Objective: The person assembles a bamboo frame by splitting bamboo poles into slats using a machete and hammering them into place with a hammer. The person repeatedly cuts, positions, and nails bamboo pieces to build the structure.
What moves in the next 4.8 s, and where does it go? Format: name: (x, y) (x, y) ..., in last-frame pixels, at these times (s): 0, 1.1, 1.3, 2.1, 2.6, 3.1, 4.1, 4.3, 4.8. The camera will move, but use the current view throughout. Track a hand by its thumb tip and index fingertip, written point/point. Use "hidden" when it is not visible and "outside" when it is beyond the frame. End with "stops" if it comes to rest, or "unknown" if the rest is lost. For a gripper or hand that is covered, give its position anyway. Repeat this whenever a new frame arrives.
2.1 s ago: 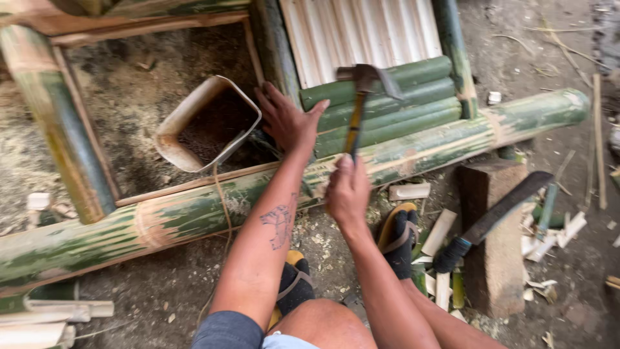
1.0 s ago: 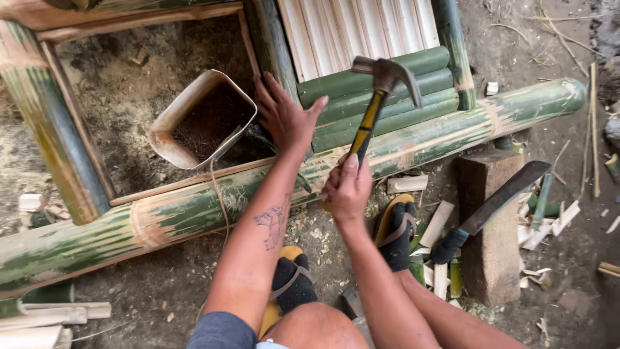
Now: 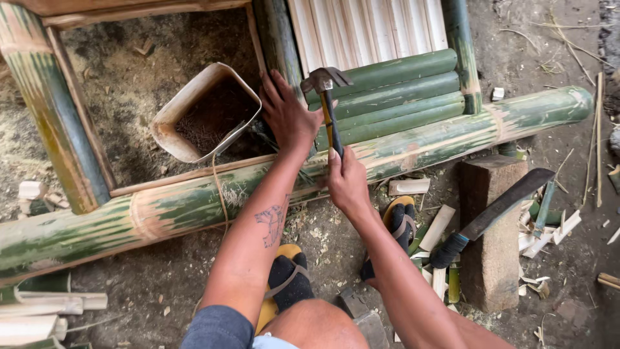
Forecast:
yellow and black claw hammer: (328, 114) (383, 131) (393, 175) stops
green bamboo slat: hidden hidden hidden outside outside (394, 161) (427, 64) (427, 60) (433, 64)
left hand: (333, 104)/(271, 72) (300, 91)/(262, 76) (292, 111)/(275, 88) outside outside (307, 219)/(304, 190) (335, 91)/(337, 73) (340, 83)/(342, 62) (394, 74)/(384, 47)
right hand: (333, 155)/(336, 163) (369, 170)/(384, 157) (343, 178)/(358, 153) outside outside (439, 157)/(425, 122) (498, 48)/(498, 51) (492, 54)/(495, 54) (503, 54)/(515, 47)

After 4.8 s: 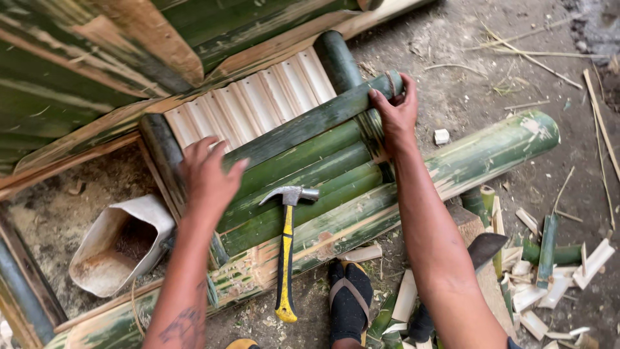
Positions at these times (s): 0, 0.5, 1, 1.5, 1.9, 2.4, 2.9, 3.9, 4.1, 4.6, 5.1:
green bamboo slat: (305, 128) (286, 138) (287, 136) (459, 201) (481, 265) (453, 282) (463, 279) (451, 291) (498, 304) (513, 314) (521, 320)
machete with black handle: (480, 254) (480, 254) (480, 254) (480, 254) (477, 254) (523, 274) (516, 269) (524, 282) (566, 314) (600, 335) (592, 331)
left hand: (244, 165)/(226, 147) (345, 123)/(329, 99) (345, 120)/(327, 98) (469, 216)/(433, 194) (486, 277)/(457, 274) (476, 284)/(452, 288) (477, 287)/(450, 283) (424, 298)/(426, 291) (437, 301)/(441, 293) (446, 306)/(449, 297) (450, 306)/(457, 295)
right hand: (373, 92)/(394, 74) (375, 92)/(398, 72) (379, 87)/(403, 65) (540, 259)/(543, 268) (443, 307)/(466, 309) (475, 322)/(487, 314) (470, 322)/(484, 314) (476, 328)/(491, 326) (498, 337)/(502, 335) (514, 348)/outside (498, 334)/(511, 336)

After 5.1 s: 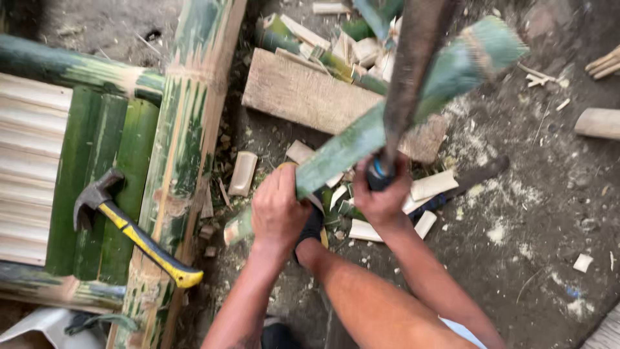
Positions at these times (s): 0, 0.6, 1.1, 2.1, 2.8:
green bamboo slat: (360, 138) (308, 158) (290, 202) (81, 231) (82, 224)
machete with black handle: (409, 82) (320, 98) (326, 115) (299, 131) (299, 131)
left hand: (299, 194)/(293, 180) (290, 196)/(286, 188) (302, 196)/(301, 202) (79, 283)/(82, 281) (88, 287)/(73, 289)
right hand: (356, 170)/(369, 158) (327, 170)/(334, 159) (324, 181)/(332, 167) (93, 200)/(84, 193) (94, 199)/(70, 192)

